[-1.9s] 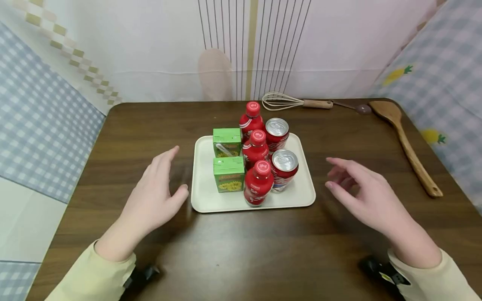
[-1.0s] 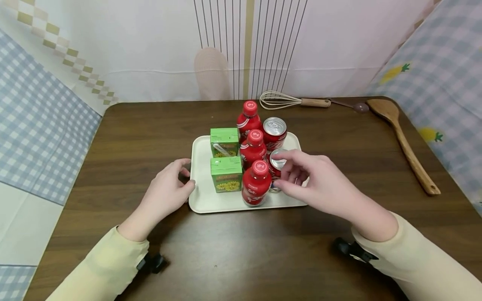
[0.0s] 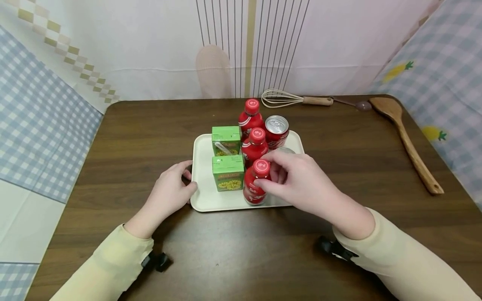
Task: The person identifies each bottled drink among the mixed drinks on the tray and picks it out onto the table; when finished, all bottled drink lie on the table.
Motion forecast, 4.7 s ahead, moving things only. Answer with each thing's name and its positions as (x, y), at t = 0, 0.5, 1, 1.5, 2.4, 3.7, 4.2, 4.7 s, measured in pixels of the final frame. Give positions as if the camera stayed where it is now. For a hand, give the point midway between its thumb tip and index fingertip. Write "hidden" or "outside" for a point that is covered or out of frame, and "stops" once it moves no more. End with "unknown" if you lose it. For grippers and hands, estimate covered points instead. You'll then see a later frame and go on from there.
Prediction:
red cola bottle: (257, 182) (255, 183) (255, 183) (256, 183) (328, 179) (329, 121) stops
right hand: (261, 176) (259, 175) (259, 176) (262, 176) (341, 170) (340, 106) stops

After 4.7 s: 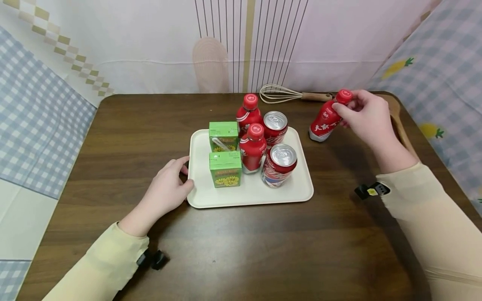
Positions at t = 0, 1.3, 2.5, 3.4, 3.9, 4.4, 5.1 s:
red cola bottle: (253, 148) (252, 149) (251, 150) (270, 120) (321, 111) (347, 128) (337, 140)
right hand: (340, 102) (258, 136) (256, 138) (283, 97) (343, 87) (364, 110) (351, 124)

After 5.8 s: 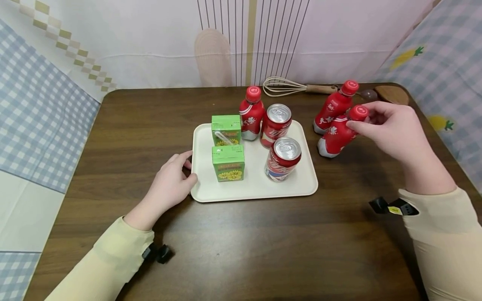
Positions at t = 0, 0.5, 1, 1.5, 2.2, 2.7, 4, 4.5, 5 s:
red cola bottle: (252, 113) (252, 113) (252, 113) (252, 113) (252, 113) (251, 114) (251, 109) (254, 100) (258, 88)
right hand: (355, 118) (355, 120) (356, 119) (344, 107) (267, 98) (257, 98) (252, 92) (255, 83) (261, 67)

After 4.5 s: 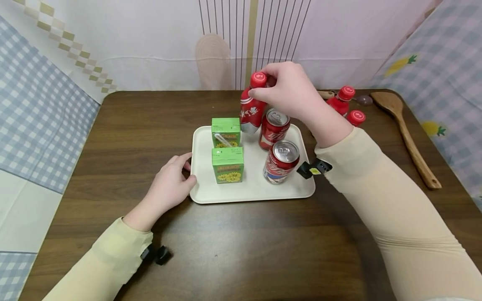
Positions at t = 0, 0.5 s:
red cola bottle: (254, 104) (258, 92)
right hand: (255, 87) (262, 71)

